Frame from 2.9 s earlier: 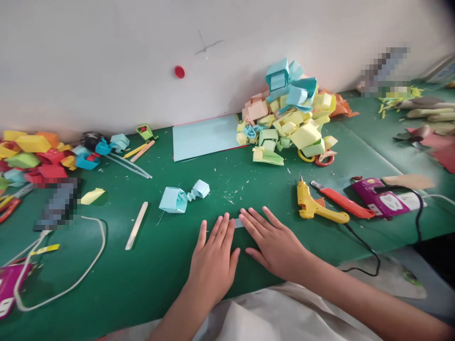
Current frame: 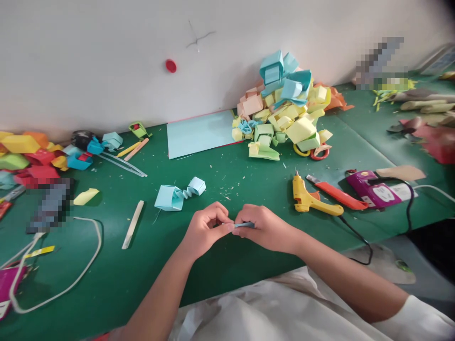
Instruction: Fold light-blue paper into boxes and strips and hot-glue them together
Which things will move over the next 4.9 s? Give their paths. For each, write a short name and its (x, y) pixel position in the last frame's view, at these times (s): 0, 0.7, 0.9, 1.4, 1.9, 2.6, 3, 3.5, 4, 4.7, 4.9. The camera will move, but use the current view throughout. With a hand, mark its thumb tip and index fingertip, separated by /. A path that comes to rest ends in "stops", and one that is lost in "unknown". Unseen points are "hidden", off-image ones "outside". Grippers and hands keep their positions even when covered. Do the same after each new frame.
light-blue paper strip: (242, 225) (241, 217) (239, 217) (237, 218) (237, 221) (230, 224) (230, 220) (228, 224) (231, 224) (235, 220) (233, 212)
left hand: (234, 224)/(229, 230) (232, 218)/(237, 223) (234, 219)/(237, 219) (232, 219)/(234, 223) (233, 221)/(233, 223) (228, 226)/(229, 227) (229, 227)/(230, 229) (229, 234)/(235, 230) (227, 232)/(233, 228) (227, 220)/(231, 219) (229, 210)/(232, 210)
right hand: (234, 229)/(239, 235) (241, 216)/(242, 220) (244, 213)/(244, 218) (243, 216)/(244, 221) (240, 217)/(239, 224) (235, 220)/(236, 223) (235, 218)/(236, 223) (235, 220)/(237, 223) (235, 218)/(243, 217) (236, 224)/(233, 217) (235, 212)/(235, 217)

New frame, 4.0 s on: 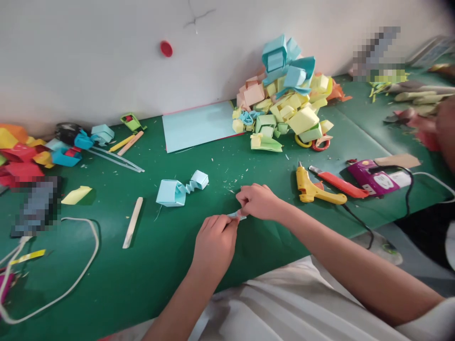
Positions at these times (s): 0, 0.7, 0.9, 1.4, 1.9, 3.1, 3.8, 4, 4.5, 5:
light-blue paper strip: (237, 216) (242, 212) (240, 204) (247, 198) (252, 200) (246, 197) (249, 202) (248, 201) (242, 207) (240, 209)
yellow hot glue gun: (312, 190) (312, 190) (312, 190) (312, 190) (312, 190) (318, 195) (306, 206) (308, 209) (295, 211) (282, 210)
left hand: (234, 224)/(240, 220) (234, 212)/(237, 211) (235, 202)/(239, 202) (248, 195)/(245, 194) (256, 203)/(259, 192) (251, 201)/(244, 195) (257, 206)/(248, 197) (255, 205)/(248, 197) (240, 211)/(241, 202) (238, 214)/(239, 206)
right hand: (241, 211)/(250, 209) (243, 216)/(239, 209) (241, 204)/(242, 209) (251, 196)/(247, 199) (258, 196)/(251, 184) (322, 196)/(303, 208) (303, 210)/(304, 229) (306, 212)/(296, 227) (292, 215)/(294, 228) (278, 213)/(284, 227)

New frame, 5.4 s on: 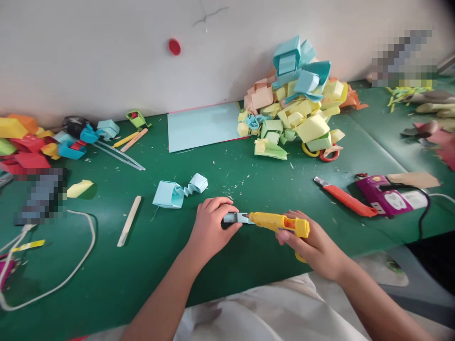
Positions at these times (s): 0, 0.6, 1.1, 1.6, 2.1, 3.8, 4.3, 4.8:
light-blue paper strip: (237, 218) (239, 219) (157, 247) (183, 245) (240, 242) (355, 176) (292, 197) (287, 198)
yellow hot glue gun: (283, 224) (285, 224) (304, 200) (291, 200) (259, 205) (389, 178) (315, 191) (307, 193)
left hand: (236, 222)/(238, 215) (236, 224)/(236, 206) (144, 198)/(146, 194) (148, 198)/(153, 201) (249, 198)/(249, 209) unknown
right hand: (278, 228)/(286, 243) (280, 230)/(284, 240) (293, 211)/(286, 202) (281, 212)/(277, 205) (240, 243)/(235, 205) (341, 179)/(360, 174) (286, 204)/(299, 194) (281, 206)/(293, 199)

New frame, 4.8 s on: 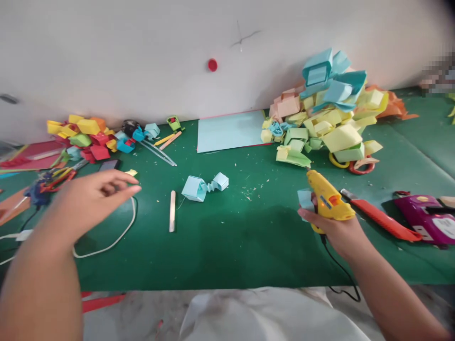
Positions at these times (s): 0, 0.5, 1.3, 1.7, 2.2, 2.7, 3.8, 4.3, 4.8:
light-blue paper strip: (306, 202) (288, 206) (287, 219) stops
yellow hot glue gun: (328, 199) (305, 204) (300, 206) (297, 207) (287, 203) (276, 202) (276, 230) (308, 211) (355, 201)
left hand: (137, 191)/(129, 185) (211, 212)/(185, 217) (251, 203)/(234, 207) (259, 188)/(242, 201) (258, 187)/(247, 201) (228, 184)/(240, 186) (261, 260)/(277, 241) (268, 246)/(269, 196) (238, 213)/(241, 207)
right hand: (299, 209)/(312, 205) (283, 217)/(290, 208) (286, 217)/(288, 207) (260, 228)/(263, 200) (249, 220)/(257, 216) (240, 221)/(247, 207) (245, 238)/(246, 230) (260, 221)/(274, 219) (291, 206)/(313, 211)

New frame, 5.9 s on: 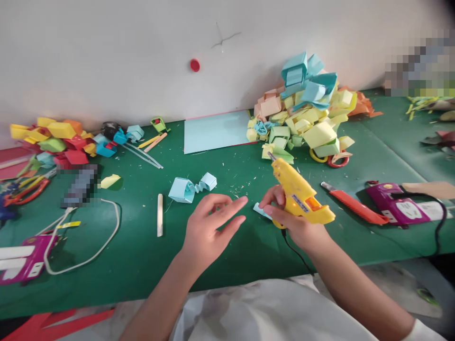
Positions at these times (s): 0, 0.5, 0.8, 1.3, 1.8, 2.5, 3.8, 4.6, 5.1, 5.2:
yellow hot glue gun: (299, 194) (285, 192) (284, 190) (282, 172) (277, 175) stops
left hand: (239, 215)/(251, 201) (252, 209)/(259, 215) (242, 203)/(249, 205) (218, 187)/(221, 196) (226, 190)/(231, 192) (221, 185)/(225, 197) (236, 195)/(227, 206) (231, 190)/(225, 202) (229, 190)/(232, 196) (228, 189)/(230, 199)
right hand: (264, 205)/(280, 206) (259, 207)/(271, 205) (260, 206)/(269, 201) (266, 185)/(269, 184) (262, 187)/(266, 184) (260, 188)/(264, 186) (269, 176)/(263, 186) (266, 189)/(266, 183) stops

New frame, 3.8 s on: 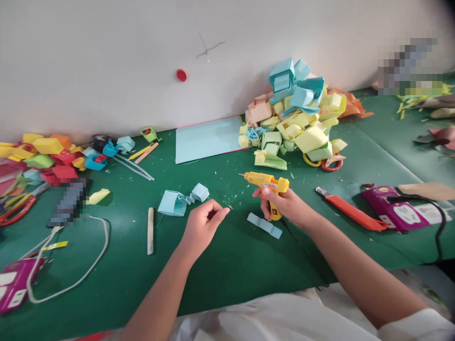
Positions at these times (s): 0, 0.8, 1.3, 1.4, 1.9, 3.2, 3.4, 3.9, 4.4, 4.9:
yellow hot glue gun: (268, 185) (268, 184) (268, 183) (268, 183) (268, 183) (267, 200) (266, 202) (262, 209) stops
left hand: (227, 209)/(218, 221) (221, 204)/(217, 217) (220, 204)/(224, 210) (219, 203)/(222, 214) (225, 207)/(223, 210) (204, 207)/(209, 217) (206, 209)/(209, 213) (213, 212)/(218, 210) (217, 213)/(228, 207) (218, 212)/(227, 206)
right hand: (260, 188)/(256, 197) (258, 202)/(259, 194) (258, 202)/(259, 194) (258, 201)/(259, 195) (257, 202)/(258, 195) (265, 222)/(261, 215) (264, 225)/(260, 218) (260, 232)/(258, 226) stops

